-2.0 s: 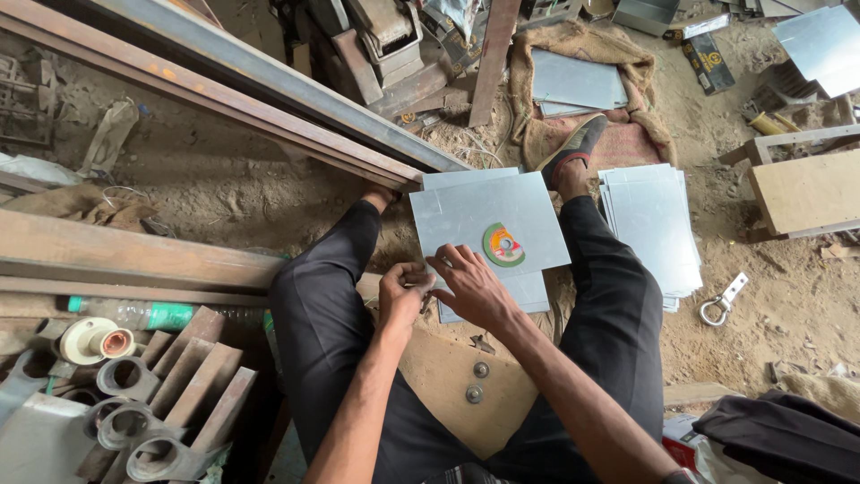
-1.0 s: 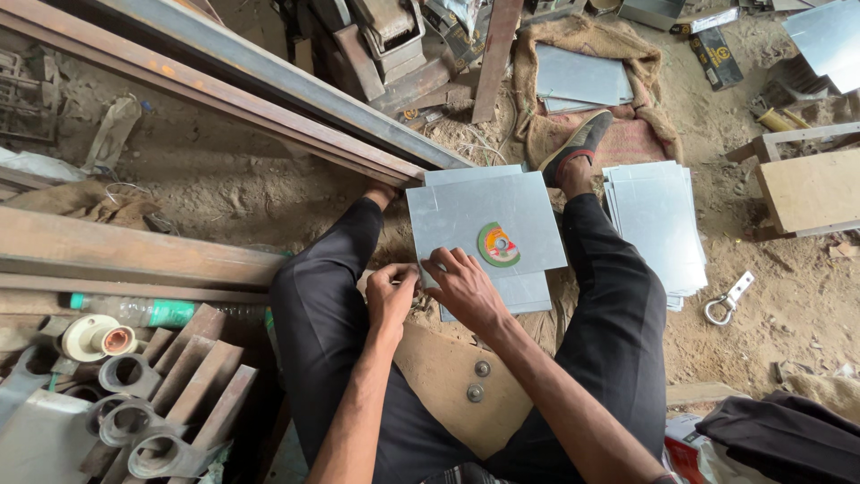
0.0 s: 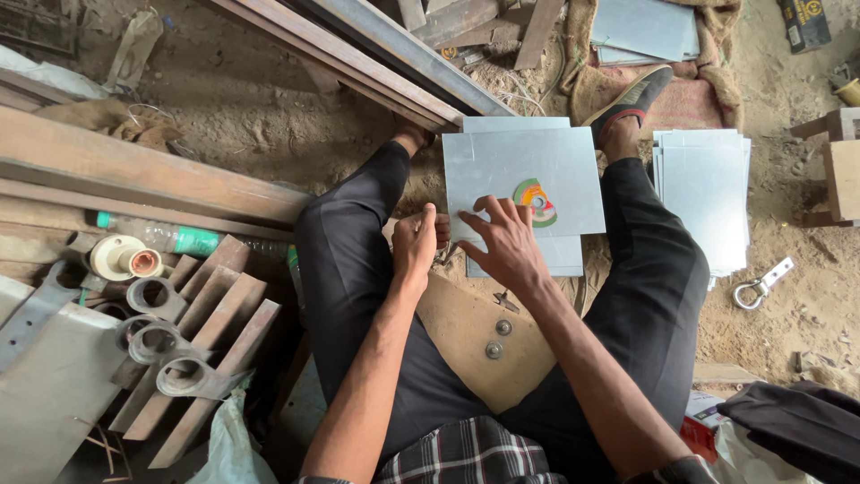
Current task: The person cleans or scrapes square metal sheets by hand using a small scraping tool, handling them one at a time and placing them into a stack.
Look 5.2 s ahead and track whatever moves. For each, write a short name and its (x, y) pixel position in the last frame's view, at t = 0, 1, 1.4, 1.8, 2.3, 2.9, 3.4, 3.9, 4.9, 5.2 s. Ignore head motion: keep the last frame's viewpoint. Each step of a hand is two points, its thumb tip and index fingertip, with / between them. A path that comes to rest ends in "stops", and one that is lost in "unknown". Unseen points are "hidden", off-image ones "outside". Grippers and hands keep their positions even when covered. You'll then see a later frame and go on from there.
left hand: (430, 203)/(450, 223) (437, 217)/(453, 233) (438, 219)/(453, 232) (439, 218)/(454, 231) (440, 222)/(452, 233) (441, 225)/(451, 234) (441, 228)/(452, 229) (444, 229)/(451, 235) (458, 237)/(448, 231) (458, 238)/(445, 233)
right hand: (461, 248)/(462, 213) (469, 252)/(461, 226) (469, 253)/(460, 231) (461, 252)/(460, 230) (471, 252)/(462, 224) (450, 253)/(461, 232) (452, 254)/(459, 228) stops

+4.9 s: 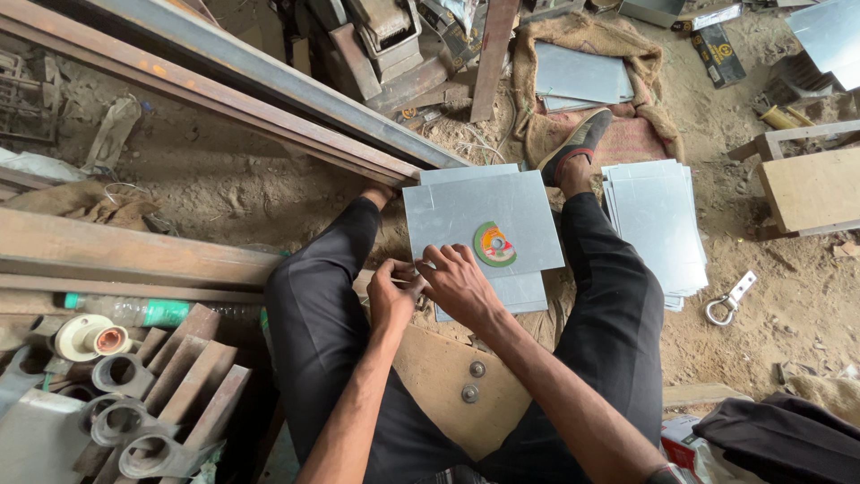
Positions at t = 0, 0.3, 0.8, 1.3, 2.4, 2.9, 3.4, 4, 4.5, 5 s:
left hand: (423, 275)/(413, 270) (422, 277)/(410, 273) (422, 277)/(410, 273) (422, 273)/(411, 273) (417, 280)/(409, 278) (410, 277)/(405, 268) (401, 283)/(403, 268) stops

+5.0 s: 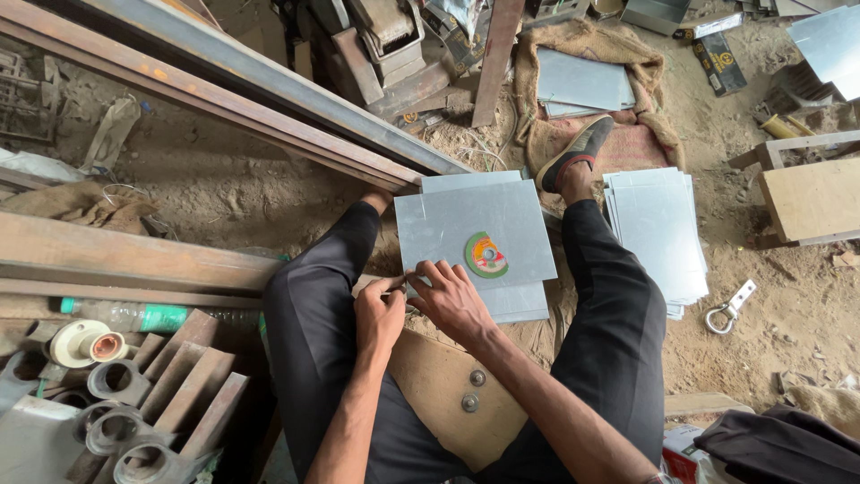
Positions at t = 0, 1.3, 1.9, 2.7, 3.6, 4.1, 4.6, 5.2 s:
broken green and orange cutting disc: (485, 255) (485, 255) (476, 253) (445, 265) (443, 259) (446, 265) (445, 267) (450, 282)
left hand: (395, 290)/(403, 277) (418, 282)/(408, 275) (427, 280)/(416, 278) (425, 280)/(416, 275) (427, 281)/(417, 276) (429, 282)/(419, 277) (428, 284)/(420, 281) (430, 287)/(421, 287)
right hand: (412, 304)/(411, 276) (418, 303)/(407, 273) (479, 265)/(492, 241) (446, 269)/(458, 273) (447, 264)/(454, 270) (451, 268)/(462, 276) (446, 271)/(458, 281) (450, 289)/(458, 291)

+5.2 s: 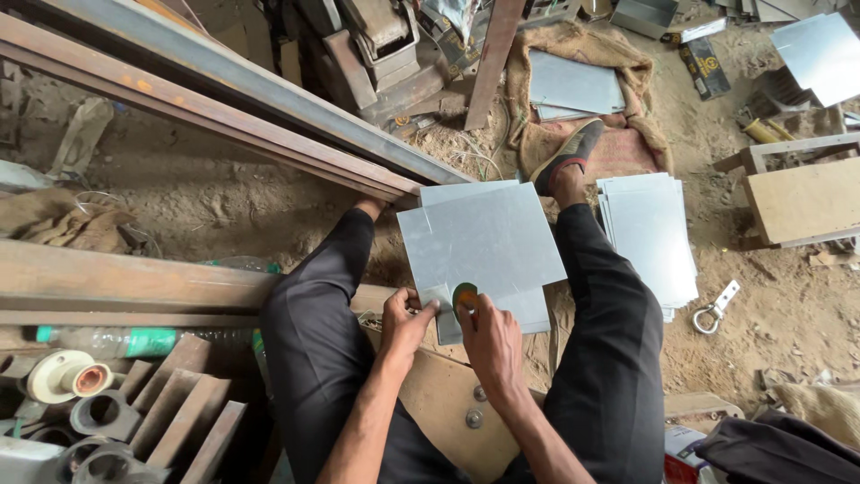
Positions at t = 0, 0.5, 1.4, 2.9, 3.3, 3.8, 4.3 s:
broken green and orange cutting disc: (465, 301) (466, 297) (459, 276) (462, 288) (466, 301) (464, 300) (460, 290)
right hand: (461, 306)/(469, 307) (461, 301)/(469, 304) (455, 282)/(460, 281) (460, 295)/(467, 293) (461, 306)/(471, 311) (459, 302)/(468, 305) (456, 294)/(464, 294)

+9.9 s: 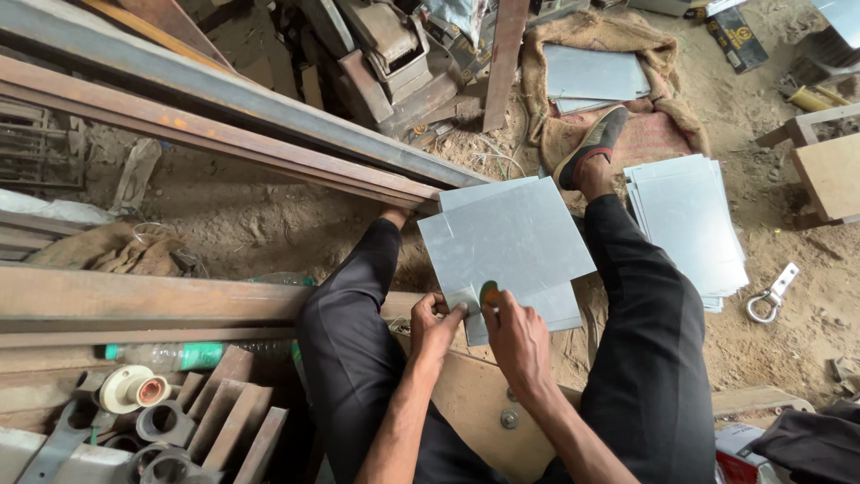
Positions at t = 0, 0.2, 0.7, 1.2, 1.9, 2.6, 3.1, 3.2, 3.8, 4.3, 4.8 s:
rectangular metal sheet with scribed corner: (505, 245) (501, 245) (509, 249) (523, 256) (542, 287) (545, 285) (547, 284) (548, 283) (544, 274) (542, 267) (541, 264)
broken green and orange cutting disc: (490, 297) (475, 270) (578, 245) (598, 263) (587, 307) (481, 269) (478, 269) (471, 265) (468, 264) (479, 267) (482, 268)
small square metal template: (462, 300) (458, 301) (466, 298) (467, 301) (463, 290) (469, 289) (470, 286) stops
left hand: (464, 303)/(457, 305) (463, 306)/(459, 301) (467, 302)/(460, 303) (470, 302)/(462, 296) (461, 294)/(453, 283) (473, 294)/(464, 280) (473, 290)/(466, 278) (473, 291)/(465, 279) (467, 288)/(460, 276) stops
right hand: (489, 308)/(499, 309) (476, 276)/(484, 278) (575, 248)/(588, 248) (592, 262)/(594, 261) (587, 315)/(600, 318) (494, 279)/(496, 277) (503, 290)/(496, 280) (494, 278)/(486, 269) (491, 280)/(483, 274) (493, 272)/(496, 276) (492, 275)/(492, 274)

